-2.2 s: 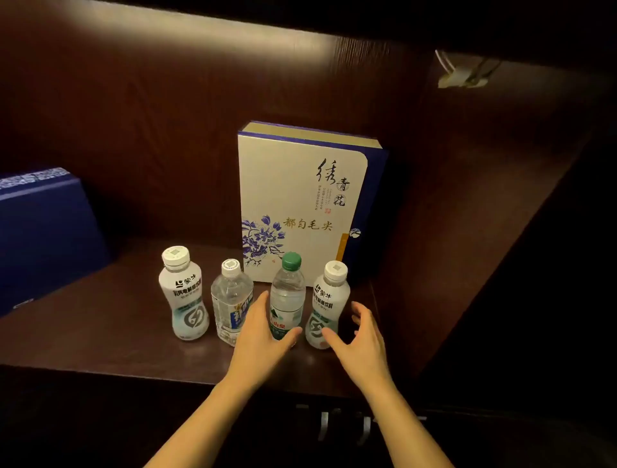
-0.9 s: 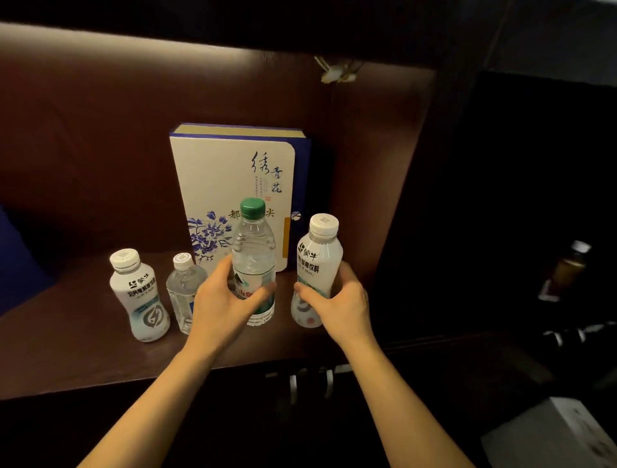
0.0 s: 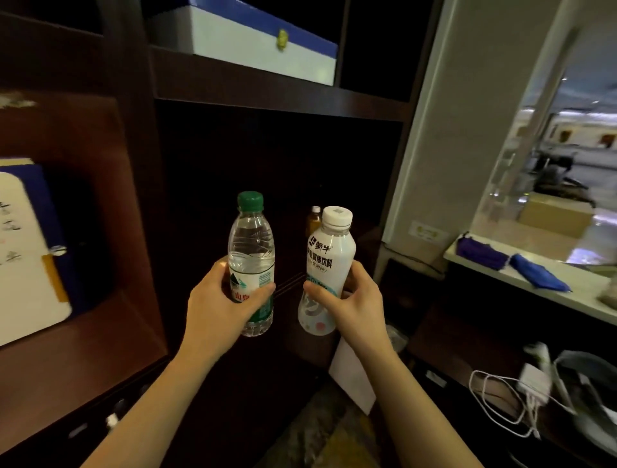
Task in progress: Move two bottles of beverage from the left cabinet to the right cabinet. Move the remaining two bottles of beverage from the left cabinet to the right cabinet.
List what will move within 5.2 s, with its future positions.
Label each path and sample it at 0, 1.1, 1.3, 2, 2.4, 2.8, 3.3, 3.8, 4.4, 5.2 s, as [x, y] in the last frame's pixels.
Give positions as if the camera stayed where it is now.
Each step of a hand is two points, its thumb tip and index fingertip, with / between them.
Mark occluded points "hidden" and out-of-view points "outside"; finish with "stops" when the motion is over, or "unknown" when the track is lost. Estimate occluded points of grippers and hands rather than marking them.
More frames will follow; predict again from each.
green-capped water bottle: [252, 264] [290, 221] [279, 226] [272, 240] stops
white drink bottle with teal band: [327, 270] [327, 222] [316, 225] [299, 234] stops
left hand: [273, 287]/[251, 260] [304, 231]/[287, 217] [292, 235]/[270, 222] [287, 245]/[267, 238] [286, 247]/[268, 240] [284, 247]/[266, 240] [289, 240]/[254, 234] [270, 255]/[247, 250] [107, 426]/[79, 421] outside
right hand: [307, 284]/[327, 258] [318, 231]/[326, 218] [308, 233]/[315, 221] [297, 244]/[297, 231] [295, 246]/[292, 234] [295, 244]/[291, 234] [307, 232]/[308, 217] [294, 238]/[287, 230] [168, 347]/[170, 350] outside

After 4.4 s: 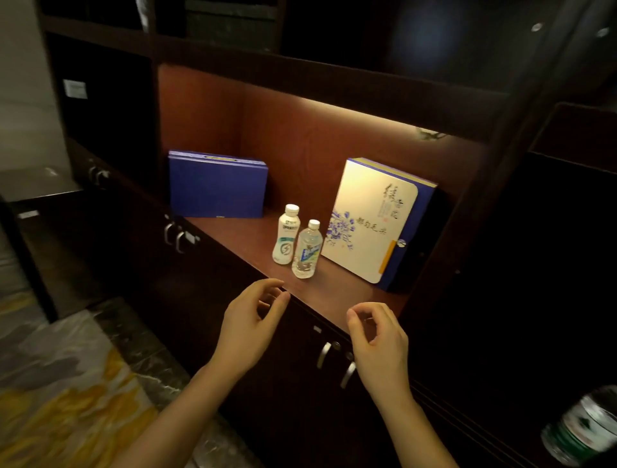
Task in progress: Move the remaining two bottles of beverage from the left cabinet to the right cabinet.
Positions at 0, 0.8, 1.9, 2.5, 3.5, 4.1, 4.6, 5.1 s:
white drink bottle with teal band: [286, 234] [286, 234] [281, 236] [277, 234] [408, 311] [481, 342] [467, 343] [465, 342]
clear bottle with blue label and white cap: [308, 249] [308, 249] [313, 248] [327, 255] [496, 366] [546, 393] [529, 383] [521, 381]
left hand: [288, 295]/[289, 281] [278, 241]/[274, 233] [289, 245]/[280, 233] [288, 249]/[278, 231] [418, 337]/[411, 304] [497, 368]/[482, 336] [481, 364]/[462, 337] [477, 363]/[462, 336]
right hand: [349, 314]/[347, 315] [308, 254]/[322, 243] [301, 252]/[317, 242] [311, 261]/[330, 247] [469, 365]/[506, 351] [522, 393]/[555, 379] [510, 383]/[539, 370] [505, 380]/[533, 366]

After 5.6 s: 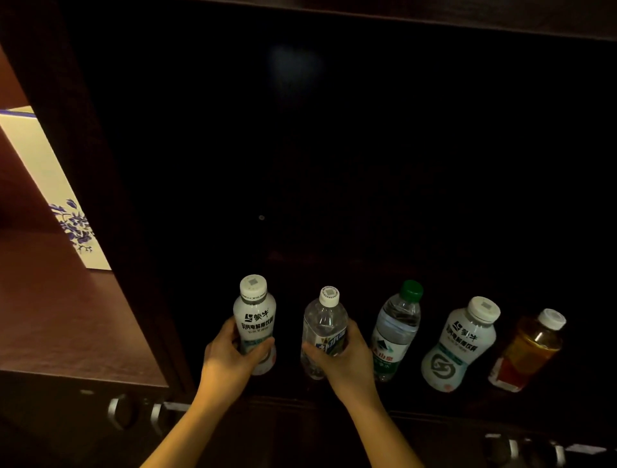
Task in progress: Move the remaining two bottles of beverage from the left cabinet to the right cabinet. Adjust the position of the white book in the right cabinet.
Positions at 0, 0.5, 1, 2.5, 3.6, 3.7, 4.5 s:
white and blue book-shaped box: [58, 195] [58, 195] [58, 195] [58, 195] [58, 195] [58, 195] [75, 184]
left hand: [272, 344]/[254, 317] [273, 348]/[250, 309] [248, 358]/[220, 306] outside [7, 222]/[27, 223] [15, 208]/[38, 214] [49, 199]/[79, 209]
right hand: [303, 348]/[330, 311] [302, 351]/[336, 307] [309, 360]/[355, 313] outside [161, 224]/[179, 225] [162, 218]/[190, 223] [161, 207]/[181, 218]

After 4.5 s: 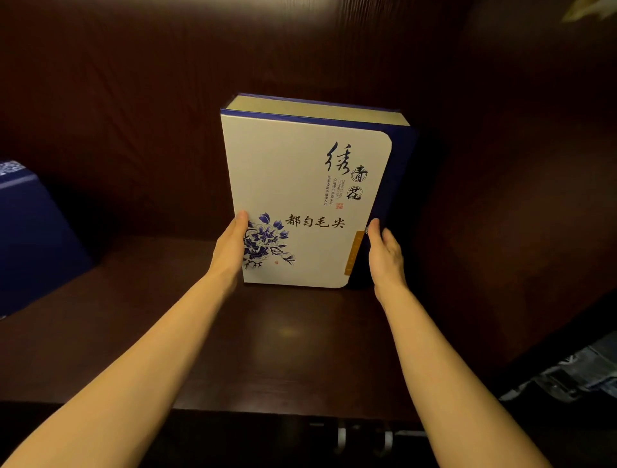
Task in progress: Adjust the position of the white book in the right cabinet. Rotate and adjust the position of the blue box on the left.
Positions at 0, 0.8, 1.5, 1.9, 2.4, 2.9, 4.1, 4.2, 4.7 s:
white and blue book-shaped box: [313, 200] [320, 260] [329, 311] [327, 322] [327, 322] [327, 322] hidden hidden hidden
blue box with patterned stripe: [34, 236] [34, 236] [34, 236] [34, 236] [34, 236] [34, 236] [34, 236] [34, 236] outside
left hand: [246, 212]/[255, 219] [233, 264]/[244, 262] [218, 308]/[231, 294] [223, 330]/[209, 302] [144, 404]/[153, 390] outside outside outside outside
right hand: [374, 219]/[370, 226] [401, 276]/[386, 278] [418, 322]/[398, 318] [401, 344]/[419, 318] [356, 402]/[354, 388] [134, 444]/[130, 463] outside outside outside/[16, 168]

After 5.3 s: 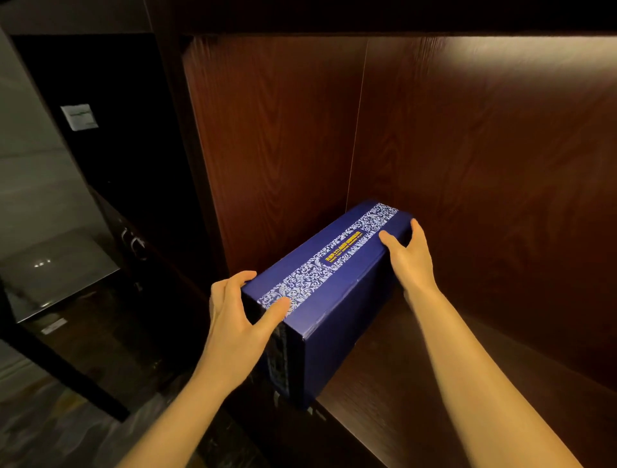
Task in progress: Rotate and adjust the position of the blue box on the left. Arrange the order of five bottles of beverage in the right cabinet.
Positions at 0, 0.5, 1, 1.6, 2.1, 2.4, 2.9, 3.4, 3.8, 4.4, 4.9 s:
blue box with patterned stripe: [330, 294] [328, 285] [335, 297] [385, 313] [370, 308] [363, 306] [357, 302] [364, 280] stops
left hand: [286, 306]/[257, 272] [335, 218]/[330, 204] [366, 228]/[356, 201] [363, 227]/[351, 203] [322, 227]/[301, 210] [309, 237]/[288, 219] [305, 242]/[281, 224] [314, 298]/[308, 282] [321, 427]/[321, 405] outside unknown
right hand: [382, 231]/[413, 219] [273, 344]/[291, 300] [360, 351]/[354, 323] [489, 347]/[478, 317] [515, 315]/[498, 296] [508, 303]/[491, 288] [503, 299]/[486, 289] [501, 355]/[501, 339] outside unknown

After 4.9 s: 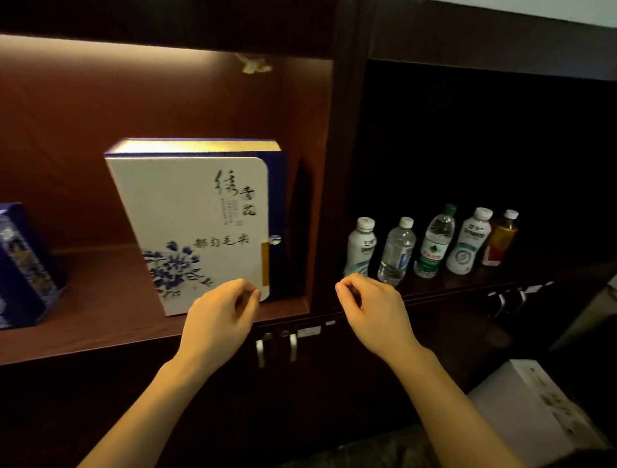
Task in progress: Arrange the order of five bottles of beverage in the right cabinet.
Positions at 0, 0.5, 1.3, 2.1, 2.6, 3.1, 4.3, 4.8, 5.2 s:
left hand: [257, 293]/[255, 302] [389, 263]/[389, 267] [478, 260]/[460, 245] [473, 262]/[456, 247] [474, 260]/[452, 247] [474, 257]/[450, 247] [438, 273]/[431, 265] [412, 267]/[380, 257] [402, 268]/[380, 254]
right hand: [340, 285]/[341, 296] [442, 262]/[442, 270] [510, 250]/[510, 252] [490, 254]/[503, 238] [488, 254]/[499, 238] [500, 257]/[493, 239] [494, 262]/[496, 257] [437, 265]/[434, 241] [429, 264]/[427, 246]

